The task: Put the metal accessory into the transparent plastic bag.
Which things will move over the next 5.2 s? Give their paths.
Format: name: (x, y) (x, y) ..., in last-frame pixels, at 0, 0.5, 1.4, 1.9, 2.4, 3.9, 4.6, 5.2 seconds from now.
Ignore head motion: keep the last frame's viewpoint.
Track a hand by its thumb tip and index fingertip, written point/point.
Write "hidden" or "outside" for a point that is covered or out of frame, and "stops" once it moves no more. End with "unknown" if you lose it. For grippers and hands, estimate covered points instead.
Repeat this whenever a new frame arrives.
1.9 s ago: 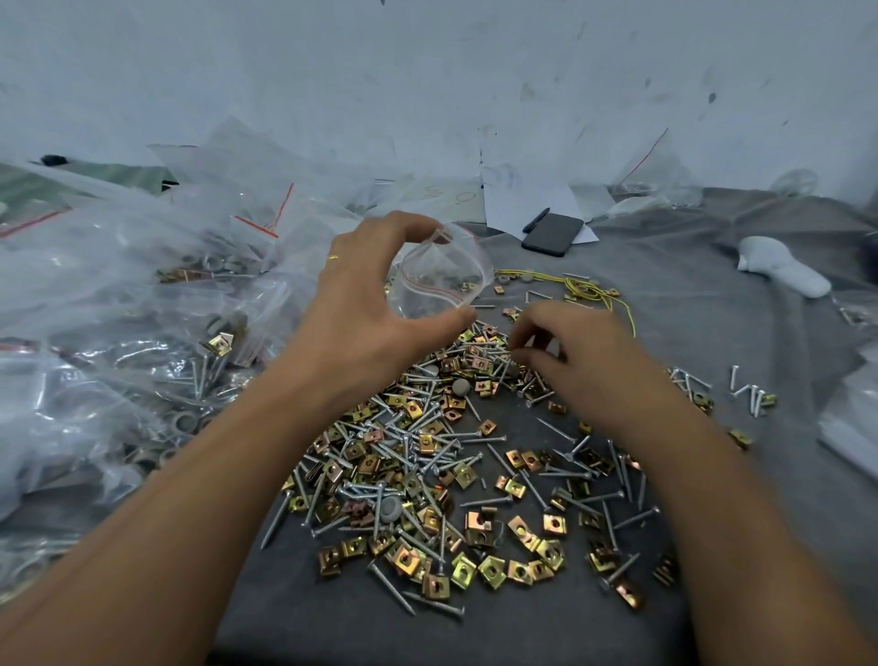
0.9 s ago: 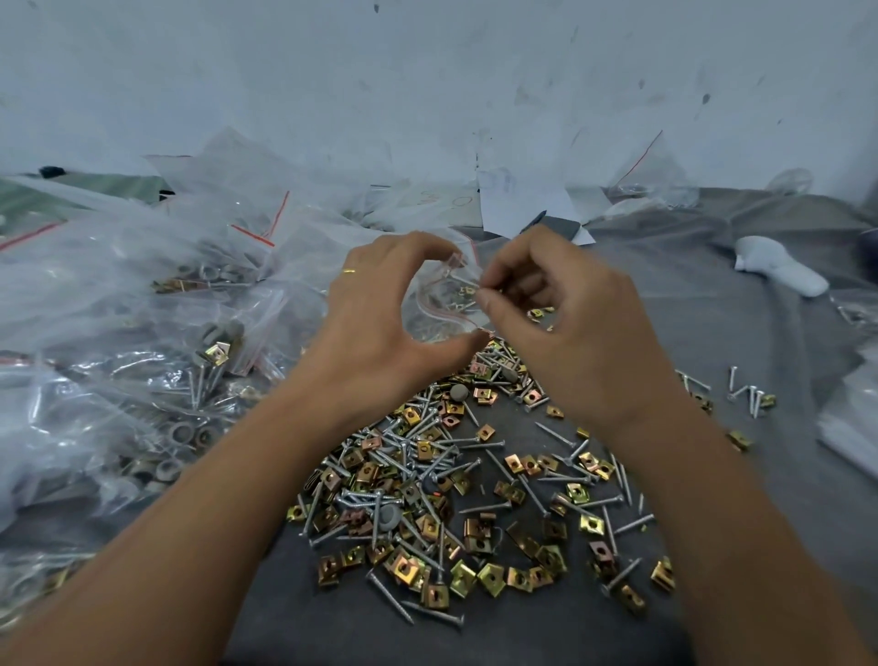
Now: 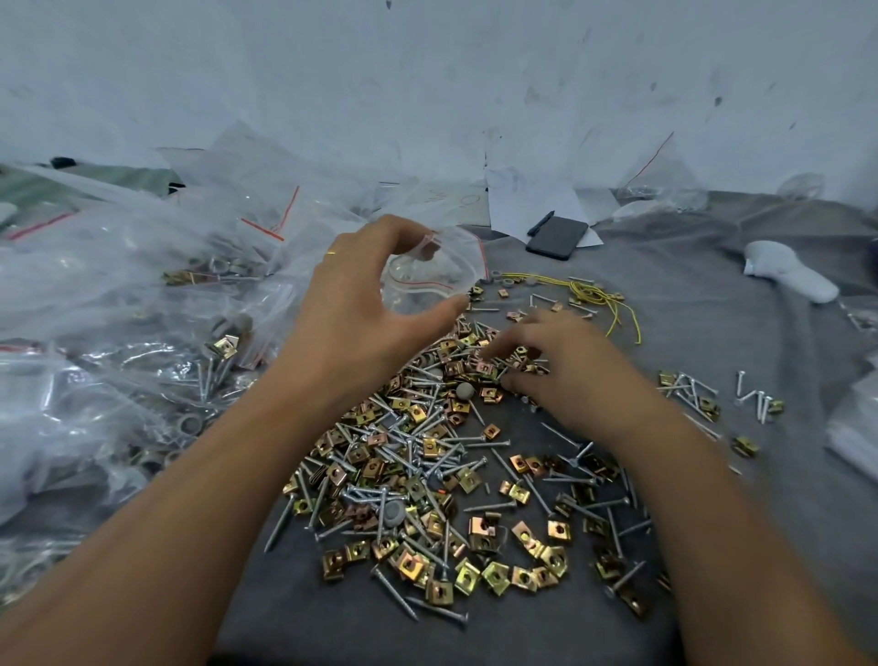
small clear zip bag with red stripe: (428, 282) (425, 281) (456, 299) (418, 281) (415, 280) (445, 298) (450, 300) (450, 303)
silver screw: hidden (496, 344) (472, 283) hidden hidden hidden hidden hidden
square brass clip nut: hidden hidden hidden hidden (493, 389) (532, 250) (508, 270) (506, 268)
left hand: (461, 300)/(434, 253) (458, 298)/(429, 252) (492, 337)/(468, 266) (452, 295)/(423, 250) (448, 292)/(418, 248) (475, 328)/(454, 264) stops
right hand: (500, 378)/(482, 354) (512, 352)/(505, 344) (486, 291)/(487, 279) (510, 368)/(508, 362) (490, 398)/(480, 376) (542, 270)/(536, 254) (520, 290)/(516, 272) (511, 291)/(515, 269)

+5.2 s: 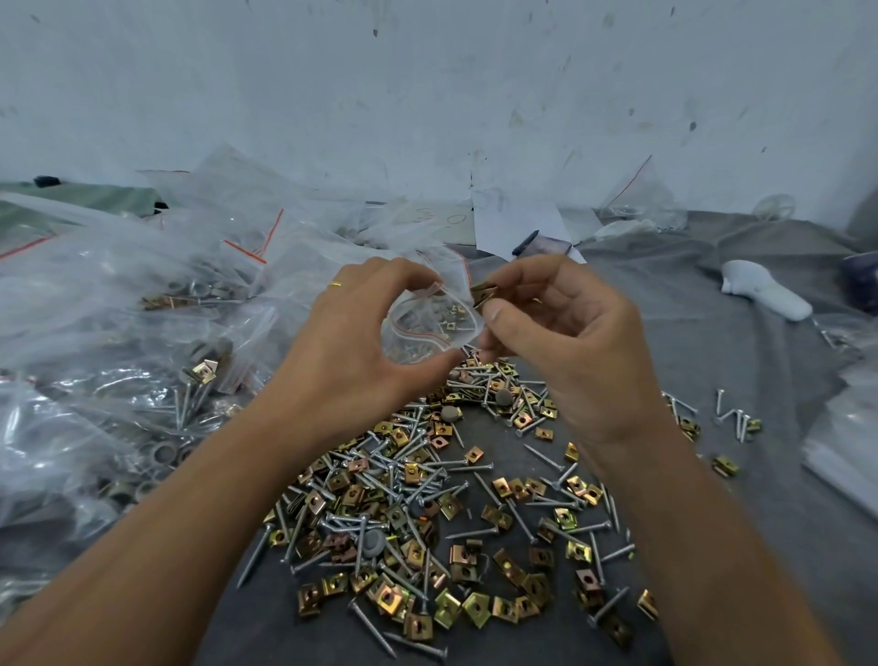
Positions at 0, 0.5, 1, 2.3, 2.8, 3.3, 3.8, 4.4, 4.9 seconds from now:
small clear zip bag with red stripe: (431, 327) (422, 327) (399, 313) (383, 317) (390, 312) (401, 314) (414, 306) (428, 318) (417, 334)
square brass clip nut: (484, 294) (452, 308) hidden hidden hidden hidden hidden hidden hidden
square brass clip nut: hidden hidden hidden (446, 402) (484, 311) (488, 296) (504, 290) (480, 295) hidden
left hand: (459, 355)/(438, 287) (460, 354)/(437, 288) (434, 319)/(407, 277) (417, 306)/(388, 271) (422, 310)/(396, 273) (431, 321)/(405, 282) (442, 334)/(418, 288) (454, 349)/(432, 293) (460, 350)/(445, 305)
right hand: (490, 316)/(494, 294) (466, 318)/(468, 300) (485, 356)/(490, 355) (442, 401)/(444, 386) (491, 338)/(481, 316) (500, 309)/(474, 299) (516, 299)/(491, 296) (495, 304)/(486, 297) (448, 322)/(452, 311)

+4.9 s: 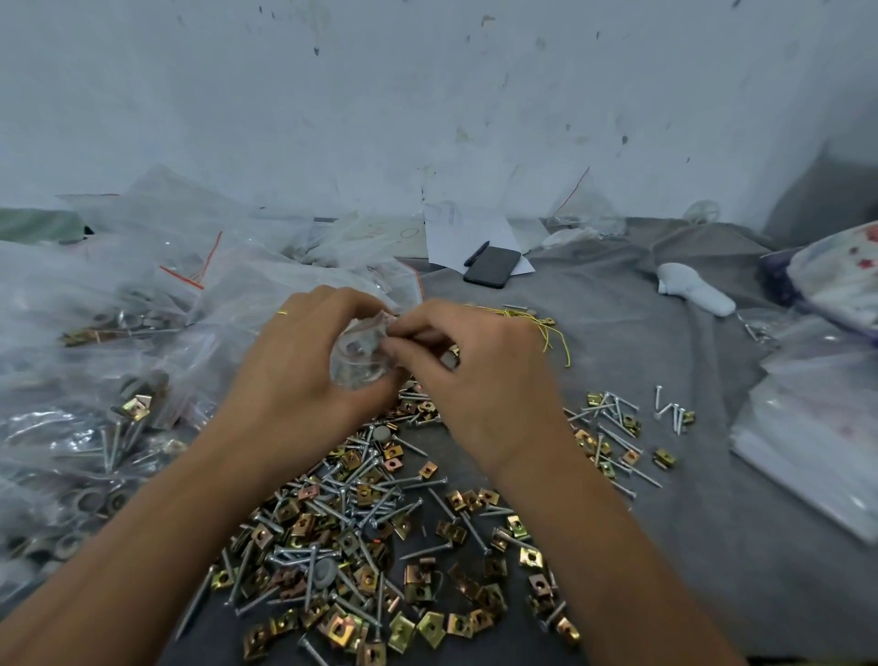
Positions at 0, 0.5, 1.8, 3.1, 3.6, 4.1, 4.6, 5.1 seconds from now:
small clear zip bag with red stripe: (361, 354) (327, 344) (311, 346) (320, 349) (374, 344) (330, 346) (228, 337) (251, 345)
round grey plastic cap: (381, 434) (381, 434) (363, 442) hidden (376, 340) hidden hidden hidden
left hand: (405, 367)/(387, 323) (361, 323)/(335, 293) (340, 303)/(322, 303) (349, 310)/(328, 307) (414, 369)/(392, 318) (366, 314)/(343, 298) (241, 243)/(221, 249) (282, 286)/(238, 275)
right hand: (390, 341)/(394, 330) (486, 337)/(481, 340) (382, 431)/(373, 421) (389, 402)/(388, 404) (409, 328)/(402, 321) (439, 304)/(428, 292) (366, 391)/(346, 395) (285, 423)/(334, 390)

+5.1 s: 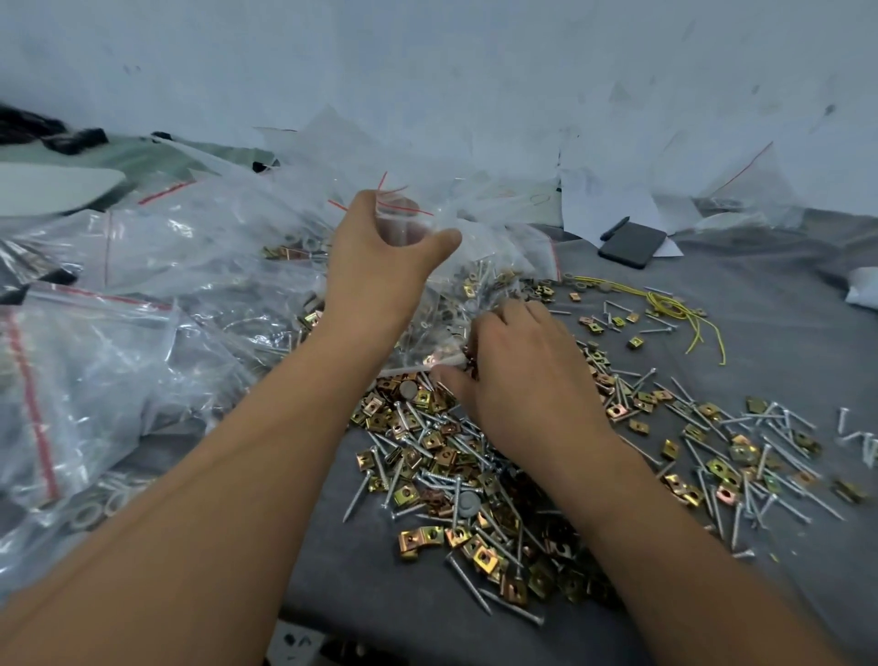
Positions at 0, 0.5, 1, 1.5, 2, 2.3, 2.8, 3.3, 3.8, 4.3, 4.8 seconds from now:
small clear zip bag with red stripe: (416, 282) (407, 281) (423, 281) (531, 295) (460, 297) (412, 280) (407, 270) (414, 275) stops
round grey plastic cap: hidden hidden (483, 306) (577, 265) hidden hidden hidden hidden hidden hidden hidden
left hand: (456, 228)/(416, 212) (432, 213)/(402, 218) (455, 221)/(424, 214) (561, 332)/(542, 282) (509, 262)/(480, 246) (437, 203)/(413, 214) (435, 200)/(413, 212) (444, 203)/(420, 214) (438, 198)/(416, 212) (439, 200)/(416, 211) (437, 202)/(420, 219)
right hand: (433, 360)/(477, 340) (439, 368)/(462, 352) (482, 317)/(486, 297) (590, 273)/(587, 256) (605, 234)/(583, 255) (455, 363)/(459, 357) (451, 362)/(438, 348) (447, 374)/(420, 352) (475, 337)/(477, 327) (461, 357)/(463, 353) (469, 376)/(446, 364)

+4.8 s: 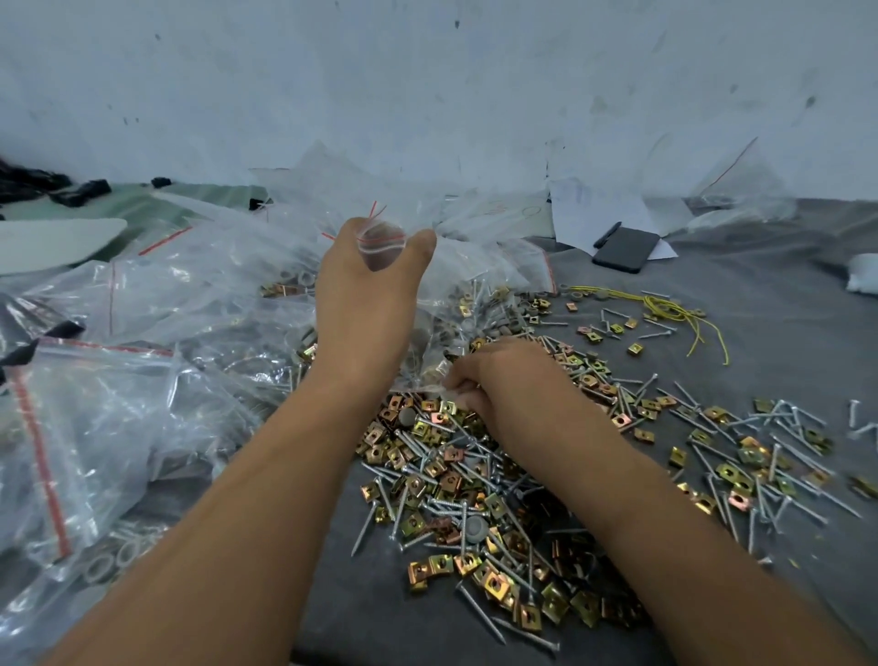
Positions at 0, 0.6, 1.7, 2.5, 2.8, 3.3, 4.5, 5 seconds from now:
small clear zip bag with red stripe: (409, 305) (413, 312) (434, 324) (524, 371) (521, 376) (615, 306) (655, 287) (561, 330)
left hand: (423, 230)/(409, 247) (428, 229)/(408, 248) (448, 237)/(459, 253) (518, 339)/(566, 311) (521, 352)/(554, 322) (563, 386)/(585, 368) (607, 355)/(614, 358) (541, 270)/(553, 278)
right hand: (470, 396)/(446, 385) (502, 346)/(488, 341) (555, 275)/(545, 255) (532, 295)/(531, 289) (540, 281)/(538, 326) (593, 224)/(622, 225) (691, 216)/(699, 199) (615, 267)/(606, 263)

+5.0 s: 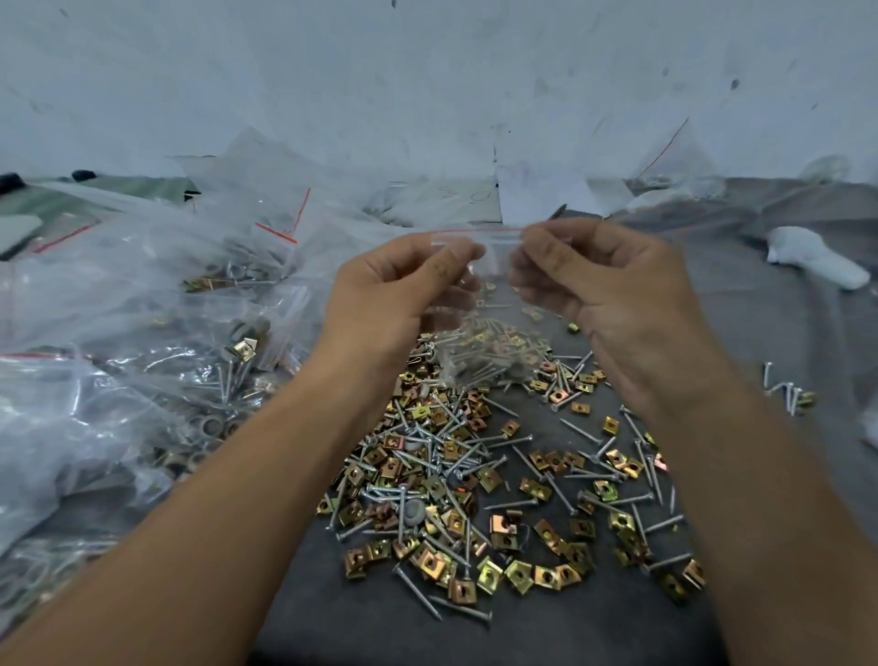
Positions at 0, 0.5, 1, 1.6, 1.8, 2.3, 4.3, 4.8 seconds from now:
small clear zip bag with red stripe: (490, 309) (481, 311) (469, 316) (481, 316) (493, 311) (493, 319) hidden hidden
left hand: (466, 250)/(478, 257) (458, 255)/(456, 249) (470, 265)/(471, 258) (449, 254)/(457, 252) (441, 245)/(471, 255) (477, 269)/(482, 266) unknown
right hand: (535, 244)/(529, 241) (521, 250)/(528, 250) (491, 270)/(494, 261) (526, 252)/(529, 248) (555, 235)/(540, 239) (528, 240)/(520, 240) outside outside

